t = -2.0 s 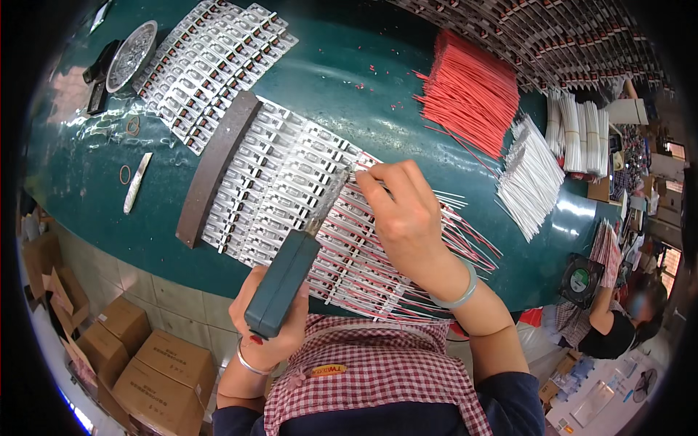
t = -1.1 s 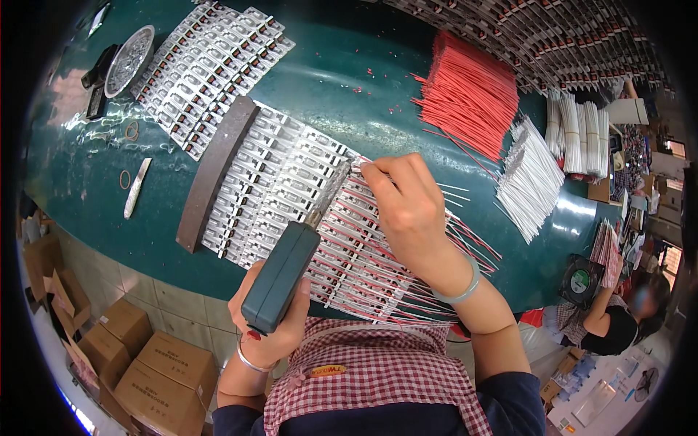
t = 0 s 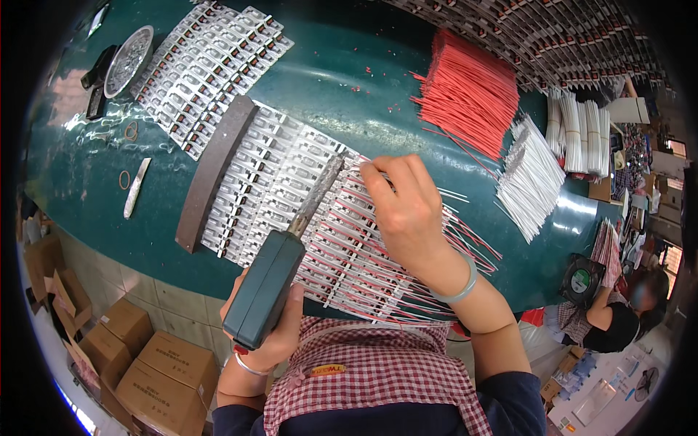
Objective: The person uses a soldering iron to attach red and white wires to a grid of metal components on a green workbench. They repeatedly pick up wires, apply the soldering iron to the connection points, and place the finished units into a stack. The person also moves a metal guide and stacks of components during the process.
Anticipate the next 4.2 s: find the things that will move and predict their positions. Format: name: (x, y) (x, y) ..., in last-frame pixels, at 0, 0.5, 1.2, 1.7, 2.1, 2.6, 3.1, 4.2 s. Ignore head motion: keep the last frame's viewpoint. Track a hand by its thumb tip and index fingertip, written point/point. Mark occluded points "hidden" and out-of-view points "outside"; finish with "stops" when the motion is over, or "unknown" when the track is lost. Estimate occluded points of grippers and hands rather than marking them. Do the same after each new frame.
dark green soldering gun: (272, 275) (223, 261) (242, 241) (247, 235) (236, 247) (238, 252) (246, 248) (237, 263)
small bunch of white wires: (406, 178) (421, 180) (355, 144) (353, 145) (352, 145) (347, 155) (349, 156) (341, 168)
left hand: (294, 291)/(281, 273) (258, 278)/(235, 255) (263, 264)/(250, 246) (266, 257)/(254, 246) (261, 268)/(248, 252) (262, 272)/(246, 254) (265, 271)/(252, 253) (261, 282)/(247, 267)
right hand: (376, 193)/(372, 167) (391, 184)/(382, 163) (334, 156)/(319, 137) (334, 157)/(319, 137) (332, 155)/(319, 136) (331, 165)/(314, 145) (331, 167)/(314, 147) (322, 176)/(307, 160)

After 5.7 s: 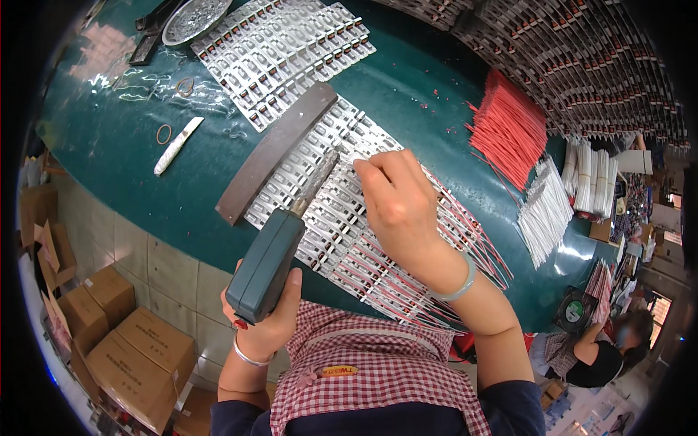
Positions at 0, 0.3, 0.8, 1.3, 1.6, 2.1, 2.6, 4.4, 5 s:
dark green soldering gun: (272, 254) (277, 251) (282, 248) (269, 257) (269, 262) (278, 258) (244, 257) (231, 278) (258, 270)
small bunch of white wires: (393, 181) (391, 181) (392, 181) (392, 180) (388, 187) (388, 187) (385, 190) (488, 174) (381, 201)
left hand: (294, 276)/(282, 260) (295, 273)/(283, 256) (298, 269)/(287, 256) (291, 278)/(280, 263) (290, 283)/(278, 267) (295, 278)/(285, 265) (273, 277)/(252, 255) (260, 293)/(241, 275) (282, 291)/(269, 277)
right hand: (373, 187)/(364, 165) (371, 186)/(364, 166) (370, 186)/(363, 168) (371, 184)/(364, 166) (366, 189)/(358, 176) (366, 189)/(361, 176) (367, 194)/(367, 189) (471, 184)/(466, 175) (365, 204)/(350, 185)

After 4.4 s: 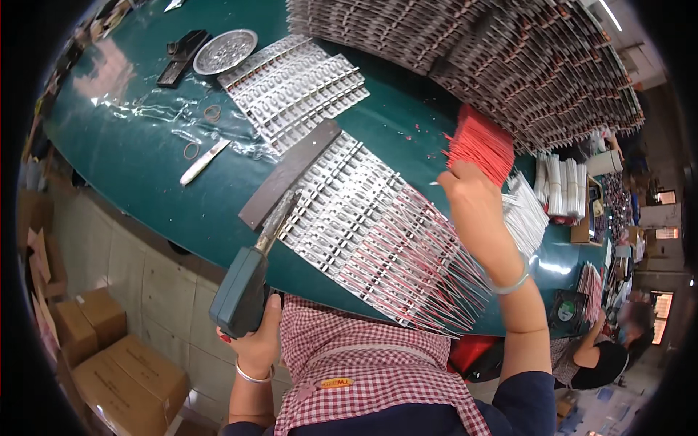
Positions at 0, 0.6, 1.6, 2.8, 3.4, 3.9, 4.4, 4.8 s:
dark green soldering gun: (244, 281) (271, 274) (279, 261) (274, 275) (264, 282) (264, 286) (270, 283) (258, 291)
small bunch of white wires: (464, 187) (376, 213) (374, 212) (368, 218) (368, 218) (362, 227) stops
left hand: (270, 297)/(254, 279) (292, 293)/(280, 281) (292, 283)/(283, 271) (288, 294)/(280, 282) (282, 295)/(272, 280) (279, 301)/(271, 286) (283, 298)/(276, 286) (277, 306)/(266, 291)
right hand: (450, 197)/(445, 190) (363, 217)/(351, 201) (362, 219)/(352, 197) (357, 225)/(344, 203) (356, 224)/(345, 203) (350, 234)/(338, 211) stops

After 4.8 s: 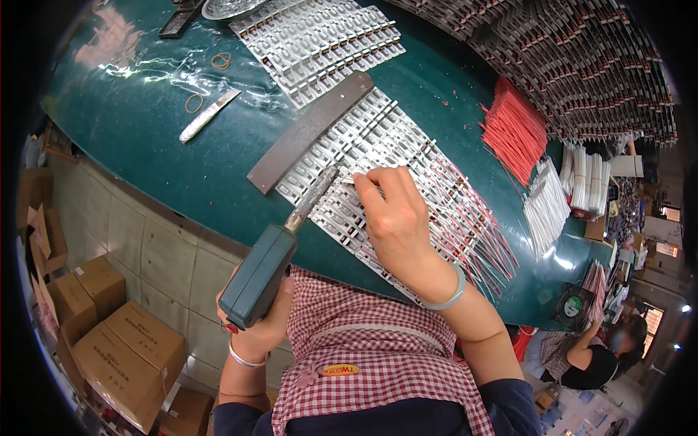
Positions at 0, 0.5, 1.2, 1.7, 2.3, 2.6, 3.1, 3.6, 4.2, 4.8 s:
dark green soldering gun: (265, 266) (267, 271) (274, 267) (263, 277) (265, 279) (270, 277) (262, 279) (271, 275) (254, 287) (263, 286)
small bunch of white wires: (388, 195) (384, 204) (381, 202) (381, 202) (376, 211) (375, 210) (374, 211) (375, 211) (374, 211) (367, 219)
left hand: (287, 284)/(275, 266) (285, 288)/(273, 271) (286, 287)/(279, 271) (283, 292)/(271, 275) (282, 298)/(272, 281) (284, 294)/(275, 282) (279, 298)/(269, 282) (285, 294)/(276, 280) (279, 302)/(262, 286) (280, 303)/(268, 290)
right hand: (373, 203)/(364, 177) (366, 210)/(357, 185) (365, 209)/(355, 186) (364, 207)/(355, 186) (358, 215)/(350, 195) (357, 214)/(348, 194) (357, 214)/(350, 195) (358, 214)/(350, 196) (356, 217)/(348, 196) (351, 224)/(340, 204)

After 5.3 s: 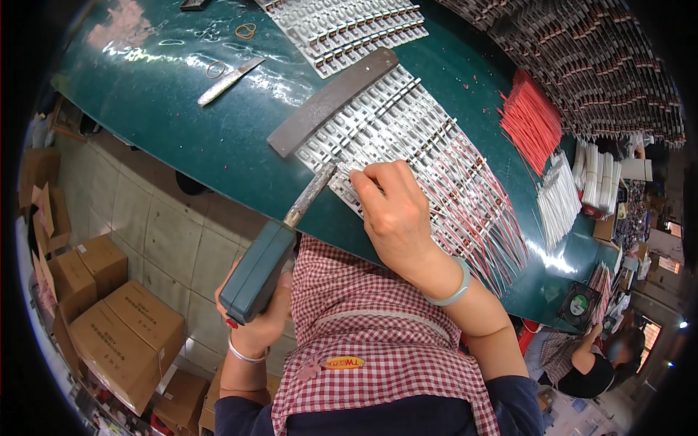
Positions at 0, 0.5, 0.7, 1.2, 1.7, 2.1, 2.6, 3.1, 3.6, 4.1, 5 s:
dark green soldering gun: (264, 262) (258, 269) (263, 270) (271, 265) (255, 276) (262, 277) (262, 274) (236, 270) (232, 267) (230, 268) (225, 245)
small bunch of white wires: (386, 192) (383, 197) (380, 199) (379, 199) (377, 202) (374, 204) (374, 204) (392, 196) (397, 163) (391, 156) (540, 214)
left hand: (284, 280)/(271, 261) (283, 284)/(268, 269) (283, 287)/(269, 271) (285, 286)/(276, 272) (280, 289)/(266, 270) (280, 291)/(267, 274) (279, 291)/(267, 275) (270, 284)/(249, 261) (269, 281)/(246, 259) (268, 277)/(248, 254) (264, 261)/(245, 243)
right hand: (368, 198)/(360, 176) (366, 203)/(356, 179) (361, 198)/(349, 182) (363, 204)/(353, 183) (359, 206)/(350, 186) (356, 205)/(348, 187) (355, 207)/(346, 188) (368, 196)/(364, 183) (374, 158)/(375, 156) (370, 155)/(370, 149) (541, 208)/(544, 209)

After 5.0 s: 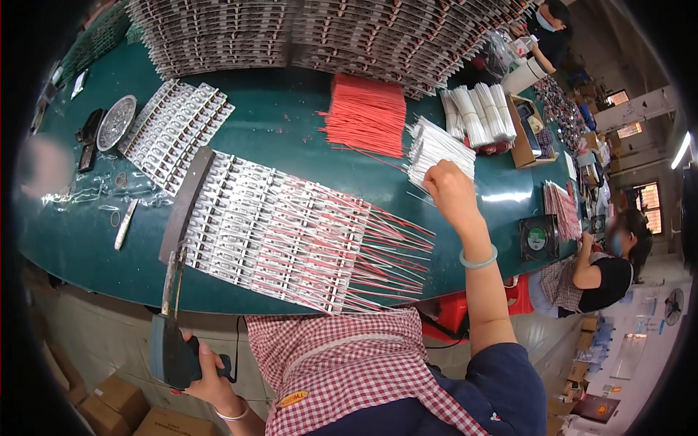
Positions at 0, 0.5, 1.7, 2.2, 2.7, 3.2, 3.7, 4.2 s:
dark green soldering gun: (170, 340) (162, 324) (176, 269) (205, 239) (210, 234) (205, 236) (205, 251) (207, 247)
small bunch of red wires: hidden (362, 133) (292, 158) (288, 169) (288, 169) (287, 169) (284, 175) (284, 175)
left hand: (199, 342)/(183, 334) (195, 328)/(170, 313) (205, 283)/(184, 263) (223, 256)/(213, 246) (224, 252)/(214, 240) (220, 251)/(211, 242) (221, 267)/(210, 257) (222, 263)/(210, 252)
right hand: (428, 182)/(431, 181) (355, 140)/(356, 138) (278, 169)/(264, 159) (275, 180)/(260, 166) (272, 181)/(259, 166) (272, 182)/(259, 166) (269, 188)/(256, 170) (269, 187)/(257, 172)

